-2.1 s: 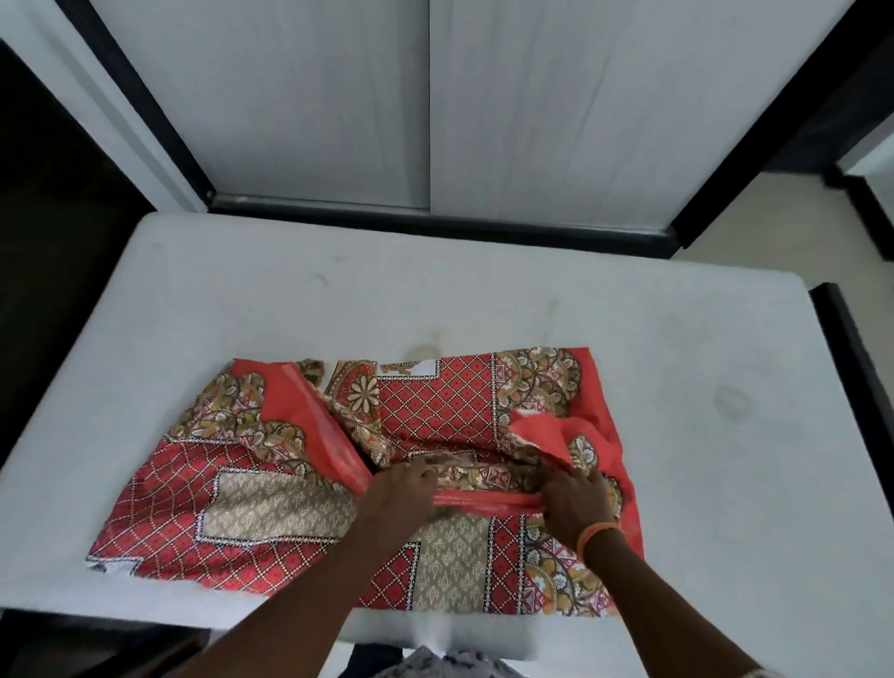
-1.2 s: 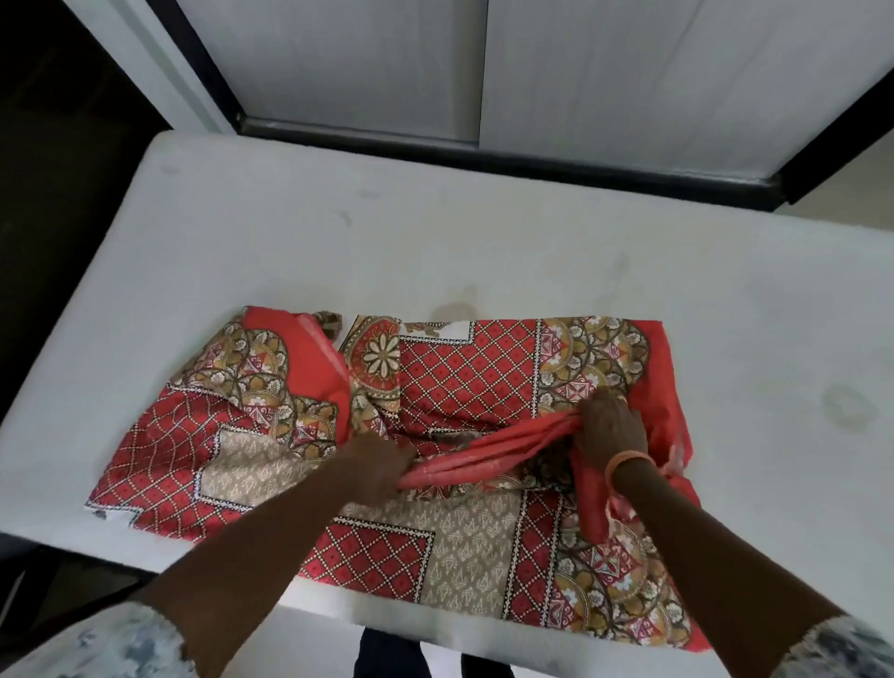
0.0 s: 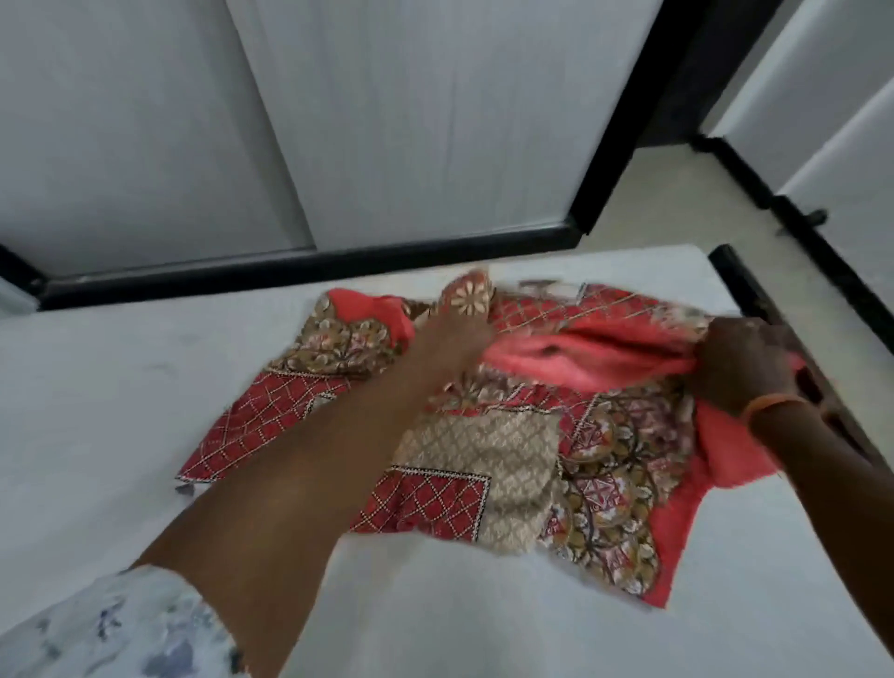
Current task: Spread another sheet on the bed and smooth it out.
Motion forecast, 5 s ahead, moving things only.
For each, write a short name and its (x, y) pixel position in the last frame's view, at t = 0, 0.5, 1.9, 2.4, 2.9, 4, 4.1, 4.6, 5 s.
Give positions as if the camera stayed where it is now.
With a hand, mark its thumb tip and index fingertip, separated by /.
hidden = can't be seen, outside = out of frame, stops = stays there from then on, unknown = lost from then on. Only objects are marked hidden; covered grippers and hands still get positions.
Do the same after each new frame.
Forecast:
red patterned bedsheet: (378, 545) (450, 495) (268, 637) (315, 574) (208, 671) outside outside outside outside

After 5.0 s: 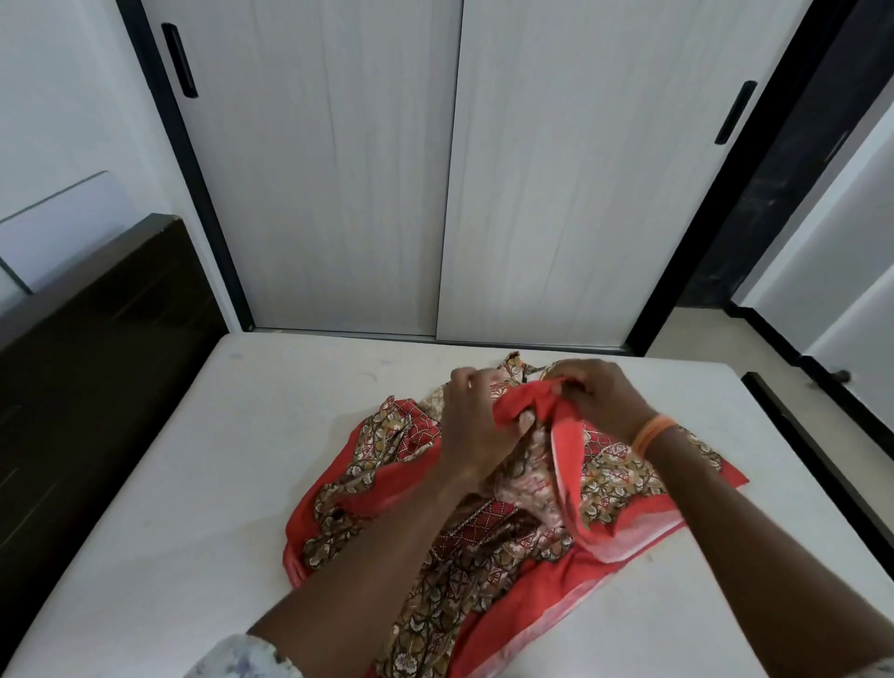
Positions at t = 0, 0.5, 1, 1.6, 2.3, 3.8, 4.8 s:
red patterned bedsheet: (489, 524) (504, 499) (536, 475) (502, 484) (525, 483) (688, 468) (533, 467)
left hand: (523, 416)/(503, 378) (522, 408)/(516, 413) (509, 328)/(500, 335) (450, 361)/(450, 368) (573, 355)/(557, 357) (781, 500)/(799, 478) (529, 572)/(533, 578)
right hand: (564, 384)/(547, 386) (574, 414)/(589, 324) (657, 315)/(643, 295) (684, 383)/(678, 390) (838, 573)/(850, 572) (863, 600)/(893, 614) (584, 562)/(588, 570)

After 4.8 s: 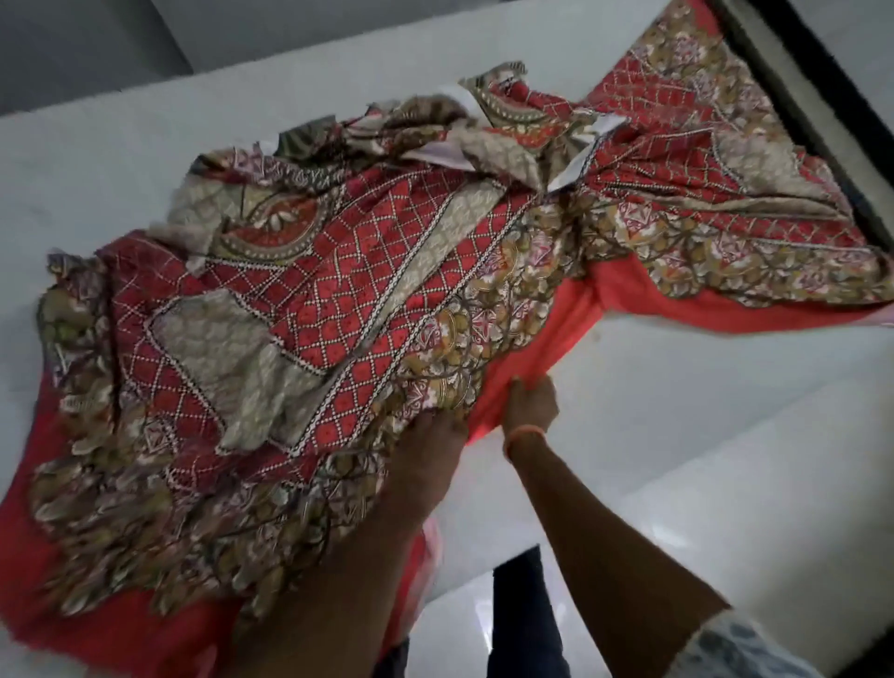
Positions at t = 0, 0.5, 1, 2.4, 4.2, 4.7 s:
red patterned bedsheet: (405, 280) (355, 332) (406, 341) (223, 464) outside outside
left hand: (438, 450)/(448, 447) (304, 653)/(293, 655) outside outside outside outside
right hand: (513, 390)/(521, 392) (441, 509)/(445, 512) (599, 555)/(590, 571) outside unknown

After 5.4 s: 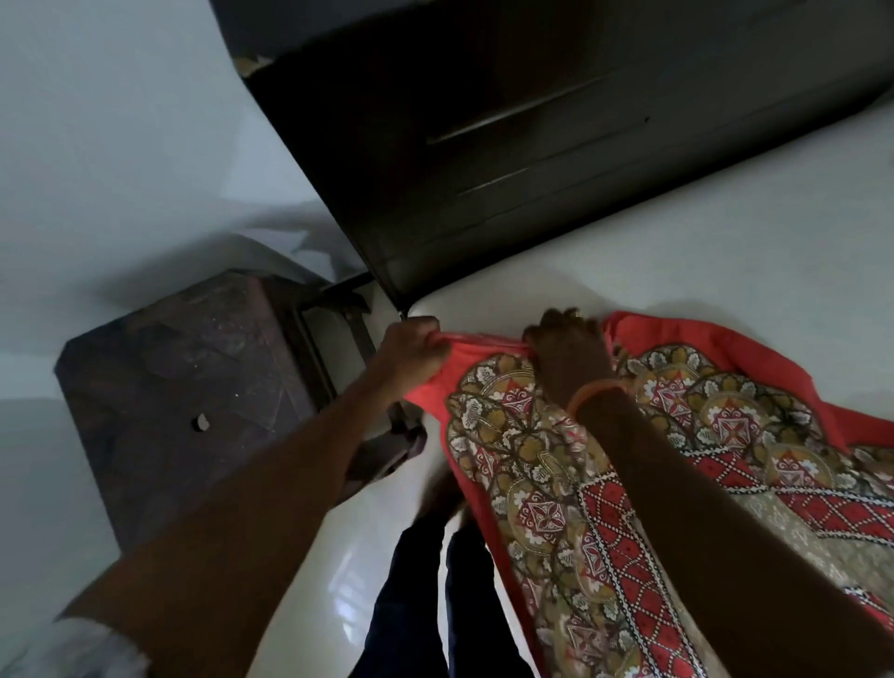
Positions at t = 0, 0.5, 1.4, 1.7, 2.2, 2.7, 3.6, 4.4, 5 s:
red patterned bedsheet: (726, 496) (630, 477) (787, 634) stops
left hand: (438, 348)/(430, 356) (394, 334)/(377, 336) (572, 434)/(582, 402) (885, 673)/(840, 662) outside outside outside unknown
right hand: (540, 352)/(537, 341) (531, 292)/(532, 285) (680, 458)/(671, 465) outside outside unknown

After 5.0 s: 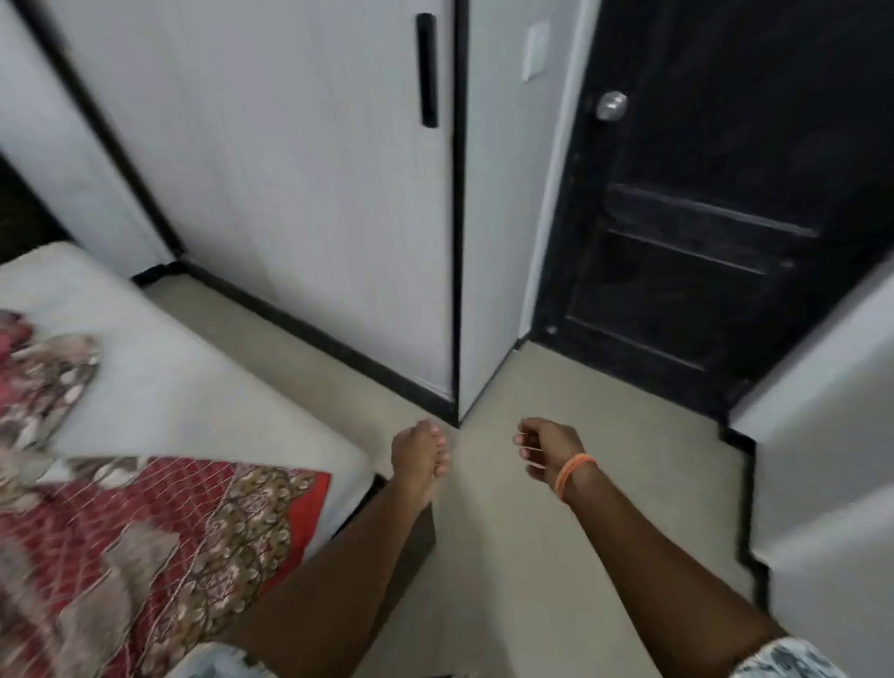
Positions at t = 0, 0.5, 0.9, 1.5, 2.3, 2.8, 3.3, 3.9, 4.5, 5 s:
red patterned bedsheet: (98, 538) (98, 538) (98, 538) (103, 552) (176, 488) (37, 628) (37, 628) (37, 628) (37, 628) outside
left hand: (424, 422)/(435, 429) (330, 383)/(341, 378) (321, 431)/(330, 429) (317, 475)/(322, 471) (398, 455)/(403, 449) (330, 408)/(329, 400) (183, 323)/(186, 320) (56, 288)/(58, 284) (42, 309)/(42, 309) outside
right hand: (517, 420)/(516, 423) (369, 338)/(372, 344) (322, 396)/(324, 393) (252, 479)/(263, 474) (355, 426)/(358, 414) (308, 374)/(313, 372) (176, 306)/(183, 309) (53, 261)/(58, 263) (3, 308)/(10, 308) outside

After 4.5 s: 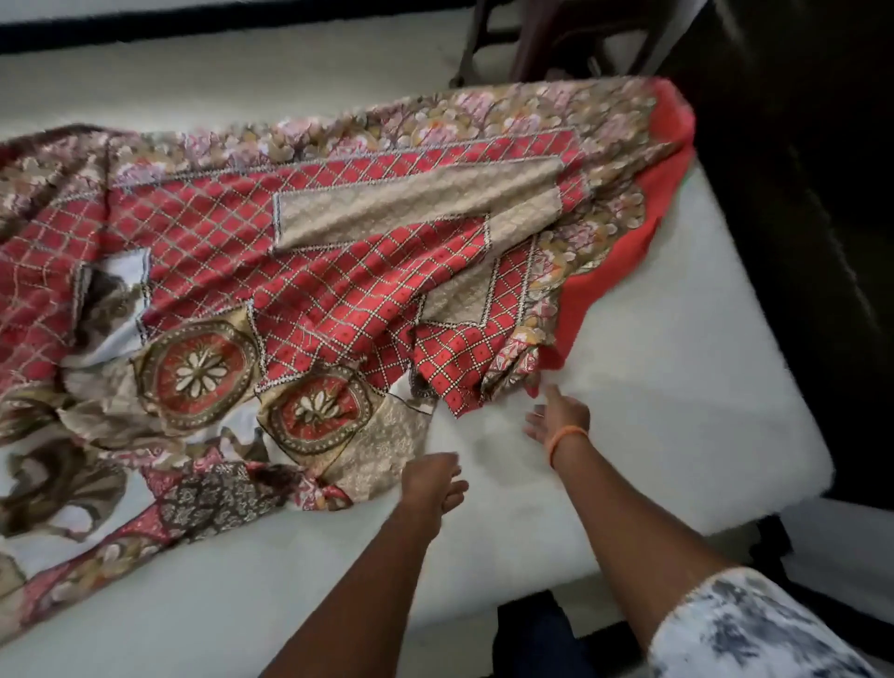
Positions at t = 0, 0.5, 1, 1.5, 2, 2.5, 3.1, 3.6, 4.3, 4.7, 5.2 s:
red patterned bedsheet: (258, 287) (309, 288) (318, 280) (374, 259) (561, 300) (618, 328) (630, 349) (543, 355) (293, 399) (277, 431) (329, 424)
left hand: (457, 464)/(458, 465) (460, 297)/(462, 291) (483, 298)/(468, 271) (603, 310)/(603, 296) (778, 457)/(775, 445) (784, 488)/(772, 462) (779, 519)/(783, 502) (630, 495)/(629, 490) (330, 518)/(341, 510) (439, 660)/(447, 664) (398, 558)/(391, 559)
right hand: (539, 387)/(535, 397) (553, 240)/(551, 242) (535, 262)/(543, 218) (638, 271)/(631, 284) (817, 442)/(806, 415) (835, 467)/(804, 441) (851, 500)/(840, 508) (696, 477)/(700, 483) (427, 523)/(414, 510) (450, 609)/(443, 547) (519, 494)/(513, 499)

